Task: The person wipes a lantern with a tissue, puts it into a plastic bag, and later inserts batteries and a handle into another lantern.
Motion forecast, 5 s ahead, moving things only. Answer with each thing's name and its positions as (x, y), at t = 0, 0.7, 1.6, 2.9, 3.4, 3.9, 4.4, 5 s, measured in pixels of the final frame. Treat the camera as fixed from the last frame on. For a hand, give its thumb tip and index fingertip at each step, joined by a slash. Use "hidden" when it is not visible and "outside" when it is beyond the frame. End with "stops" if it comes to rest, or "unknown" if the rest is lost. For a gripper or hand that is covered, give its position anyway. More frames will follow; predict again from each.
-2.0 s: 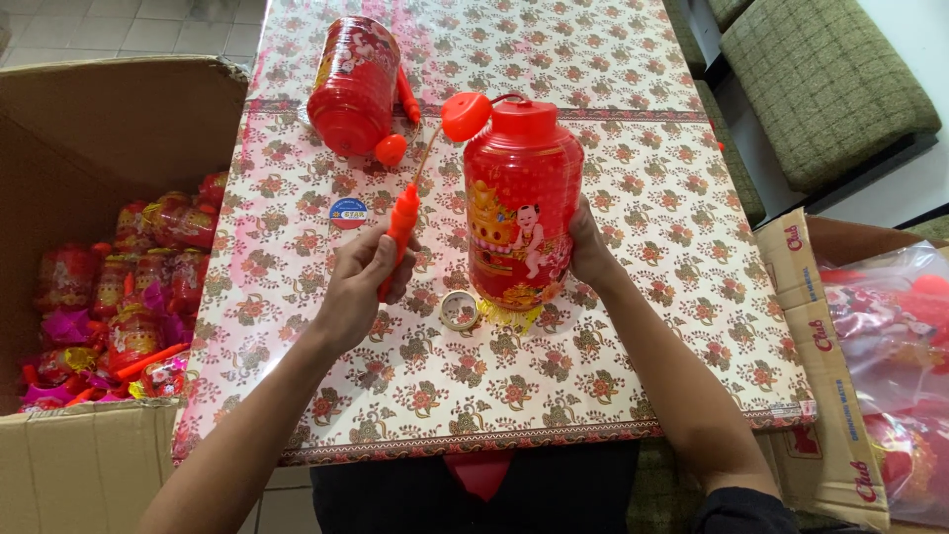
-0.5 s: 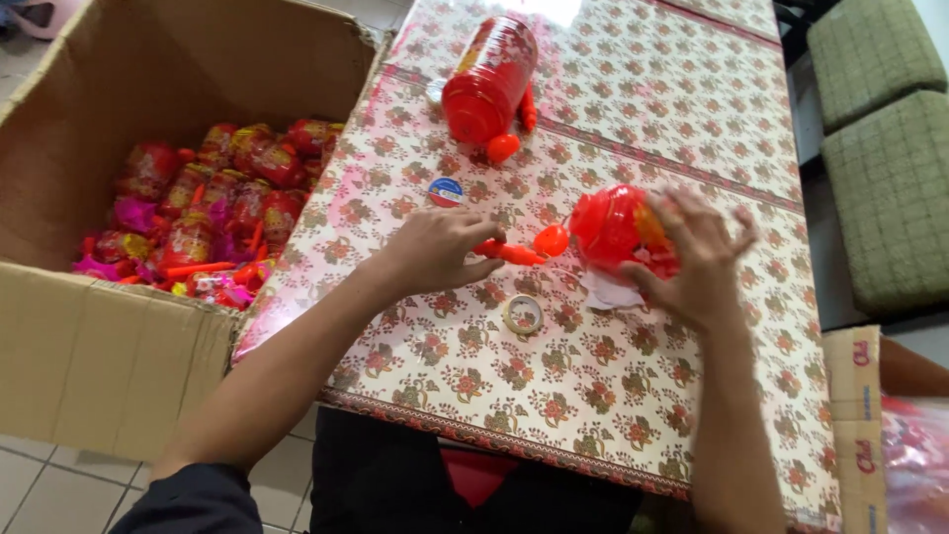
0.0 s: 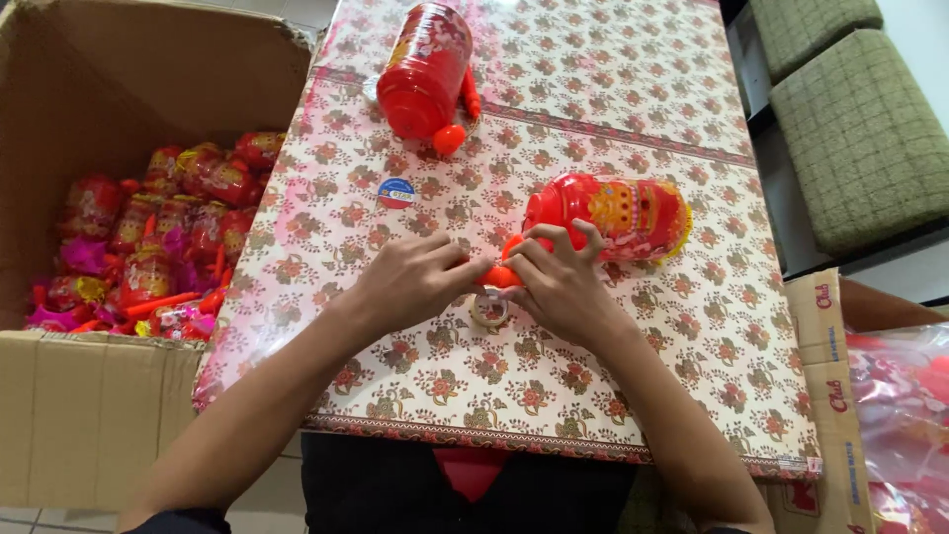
orange lantern handle: (489, 274) (481, 267) (487, 270) (482, 283) (447, 298) (449, 273) (478, 283) (449, 235)
blue AA battery: hidden hidden hidden hidden hidden (472, 251) (493, 281) (490, 313)
left hand: (483, 290)/(483, 268) (477, 282)/(474, 257) (474, 271)/(481, 249) (480, 278)/(468, 303) (470, 267)/(468, 306) (461, 249)/(480, 265) (493, 275)/(486, 303) (455, 226)/(456, 254)
right hand: (496, 294)/(512, 267) (509, 281)/(528, 256) (511, 278)/(521, 250) (496, 288)/(506, 267) (500, 286)/(503, 281) (493, 286)/(501, 268) (493, 292)/(497, 278) (504, 306)/(506, 303)

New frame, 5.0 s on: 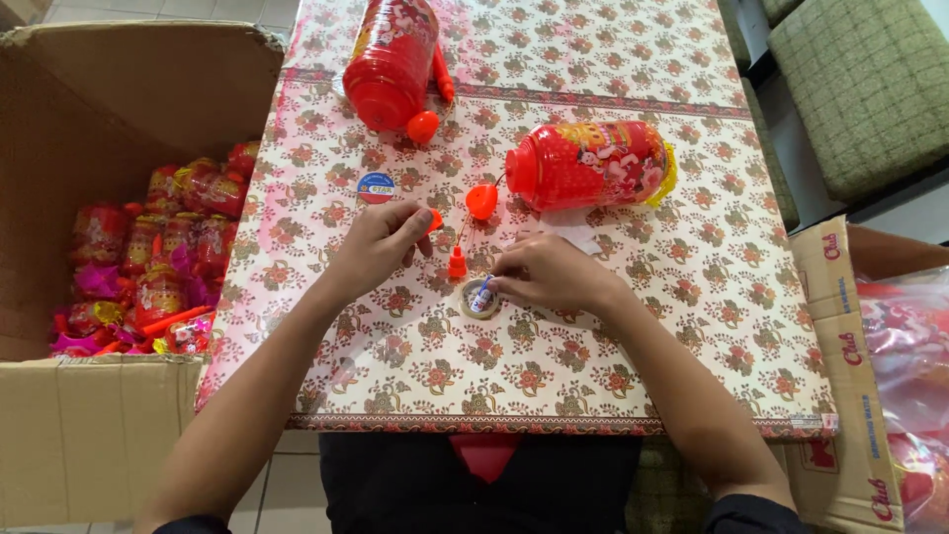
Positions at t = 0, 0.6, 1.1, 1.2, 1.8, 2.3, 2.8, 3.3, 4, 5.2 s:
orange lantern handle: (427, 221) (448, 198) (413, 189) (401, 184) (414, 180) (421, 236) (409, 247) (402, 237) (428, 259) (456, 257)
blue AA battery: hidden hidden (500, 276) (492, 286) (487, 294) stops
left hand: (431, 211)/(437, 240) (489, 224)/(482, 229) (403, 173)/(428, 206) (392, 167)/(418, 198) (416, 185)/(427, 181) (437, 247)/(424, 253) (425, 264)/(419, 244) (404, 260)/(401, 237) (426, 234)/(404, 277) (457, 252)/(448, 280)
right hand: (494, 287)/(496, 285) (497, 238)/(474, 236) (511, 273)/(499, 272) (504, 287)/(492, 268) (480, 248)/(479, 241) (465, 266)/(455, 262) (454, 254)/(455, 230) (441, 241)/(441, 228) (461, 255)/(459, 245) (472, 265)/(476, 256)

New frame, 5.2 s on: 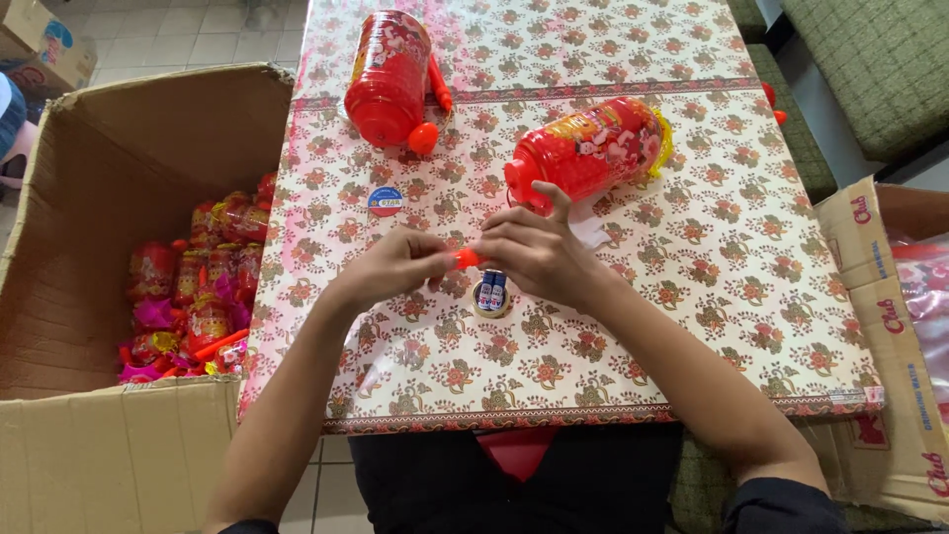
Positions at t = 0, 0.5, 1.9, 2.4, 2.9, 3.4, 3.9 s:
red plastic lantern: (589, 151) (589, 151) (589, 151) (589, 151) (589, 151) (579, 146) (498, 198)
orange lantern handle: (460, 258) (449, 240) (451, 233) (462, 238) (467, 223) (458, 208) (425, 209)
left hand: (459, 253)/(455, 281) (422, 215)/(428, 194) (451, 244)/(441, 223) (454, 246)/(447, 244) (459, 236)/(448, 218) (441, 219)/(450, 229) (486, 266)/(462, 198)
right hand: (476, 264)/(479, 255) (478, 250)/(482, 236) (486, 242)/(495, 230) (482, 243)/(488, 222) (488, 224)/(498, 200) (574, 186)/(571, 126) (500, 213)/(516, 160)

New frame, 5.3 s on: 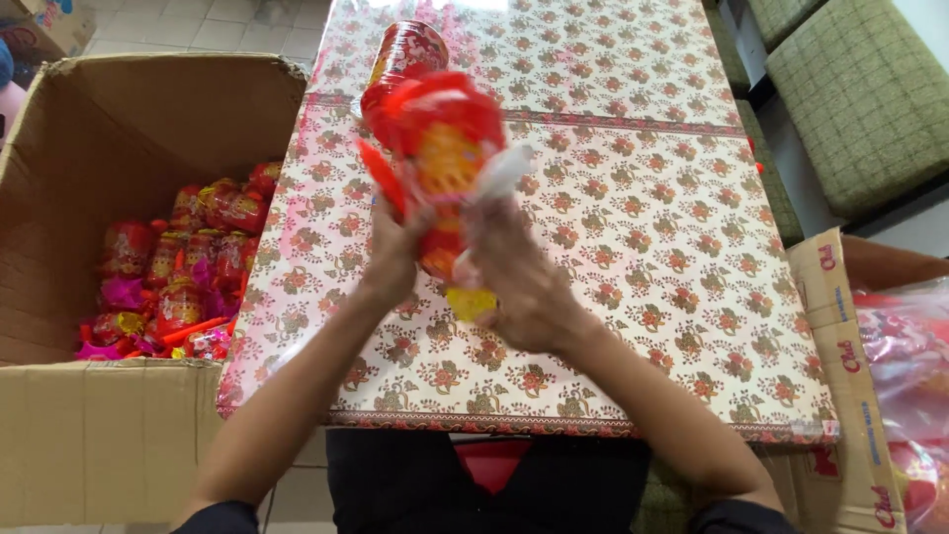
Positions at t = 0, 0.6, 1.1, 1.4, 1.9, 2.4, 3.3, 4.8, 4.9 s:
red plastic lantern: (445, 178) (434, 176) (494, 244) (496, 242) (499, 240) (456, 207) (469, 196) (514, 224) (524, 229)
orange lantern handle: (384, 178) (369, 165) (442, 198) (446, 204) (445, 212) (401, 174) (414, 196) (441, 212) (449, 218)
white tissue: (501, 175) (487, 178) (506, 185) (531, 165) (562, 149) (459, 193) (496, 197) (580, 139) (593, 132)
left hand: (442, 206)/(420, 172) (406, 201)/(416, 169) (472, 271)/(452, 170) (487, 282)/(465, 193) (466, 255)/(482, 196) (440, 200)/(435, 169) (474, 227)/(466, 237) (478, 254)/(506, 229) (489, 259)/(513, 236)
right hand: (480, 319)/(448, 221) (502, 298)/(467, 241) (514, 312)/(504, 211) (514, 294)/(525, 182) (521, 298)/(529, 179) (490, 299)/(473, 215) (493, 264)/(491, 181) (582, 196)/(531, 154) (589, 191)/(540, 162)

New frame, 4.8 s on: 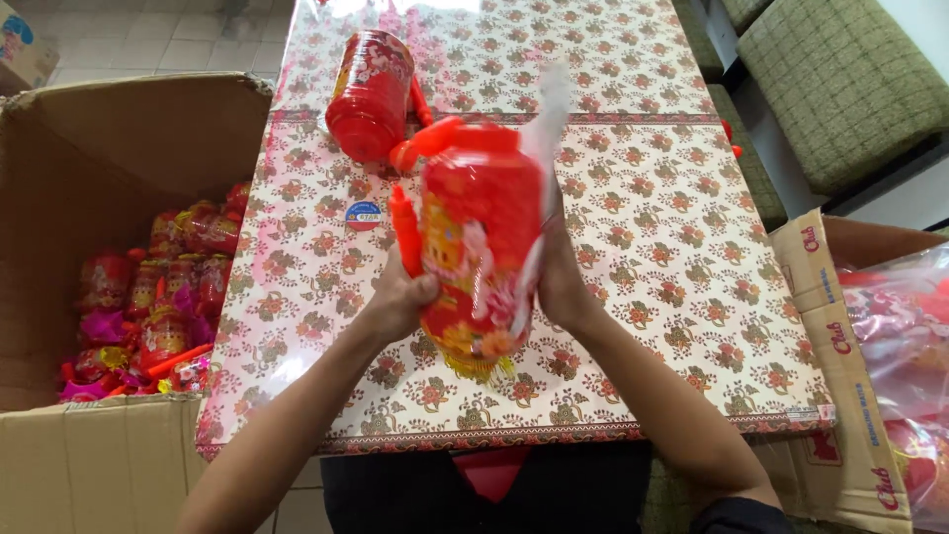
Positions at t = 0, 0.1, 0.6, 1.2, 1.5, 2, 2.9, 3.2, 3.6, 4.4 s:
red plastic lantern: (479, 245) (491, 248) (471, 213) (497, 231) (409, 179) (380, 158) (610, 184) (920, 272) (792, 219) (762, 196)
orange lantern handle: (406, 234) (415, 239) (411, 223) (433, 235) (354, 206) (318, 189) (562, 210) (892, 268) (765, 202) (690, 222)
white tissue: (544, 148) (557, 139) (457, 224) (586, 150) (493, 202) (517, 199) (531, 216) stops
left hand: (447, 276)/(477, 245) (459, 280)/(485, 252) (464, 258)/(463, 243) (474, 263)/(490, 253) (384, 193)/(405, 196) (378, 190)/(376, 184) (613, 193)/(613, 217) outside/(917, 288) (825, 192)/(750, 209) (697, 215)/(674, 228)
right hand: (550, 207)/(496, 167) (558, 201)/(507, 173) (503, 252)/(483, 203) (571, 181)/(522, 189) (483, 234)/(466, 251) (517, 214)/(531, 173) (631, 260)/(694, 171) (904, 358)/outside (848, 260)/(875, 212) (785, 212)/(820, 185)

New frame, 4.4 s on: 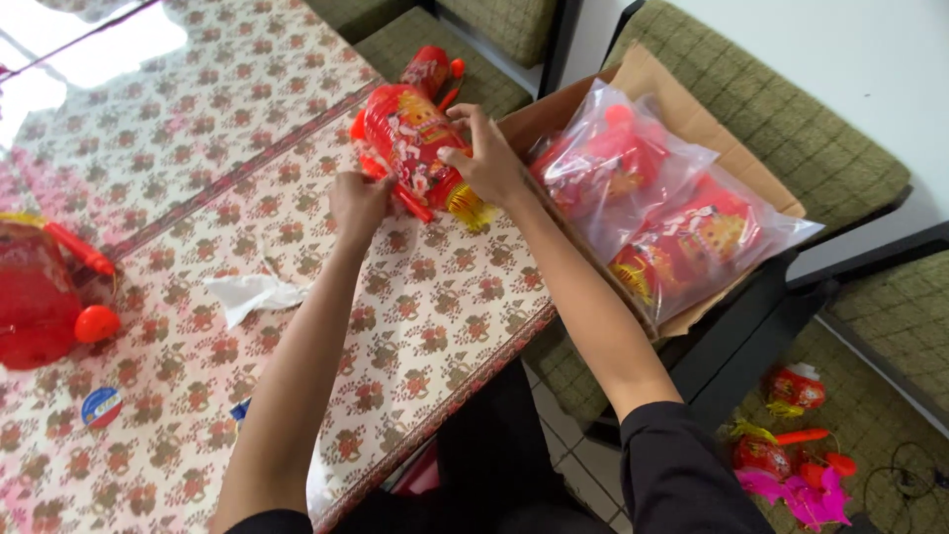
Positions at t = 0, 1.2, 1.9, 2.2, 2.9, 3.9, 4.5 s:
red plastic lantern: (27, 294) outside outside outside outside (55, 385) (55, 385)
orange lantern handle: (79, 249) (79, 249) (5, 393) (65, 438) (290, 443) (300, 356) (297, 378)
left hand: (400, 181)/(394, 201) (16, 316)/outside outside outside outside (206, 403)/(112, 348) (223, 415)/(216, 395)
right hand: (431, 156)/(442, 117) (183, 318)/(176, 307) outside/(42, 173) (95, 476)/outside (244, 513)/(215, 496) (248, 378)/(240, 378) (257, 400)/(255, 393)

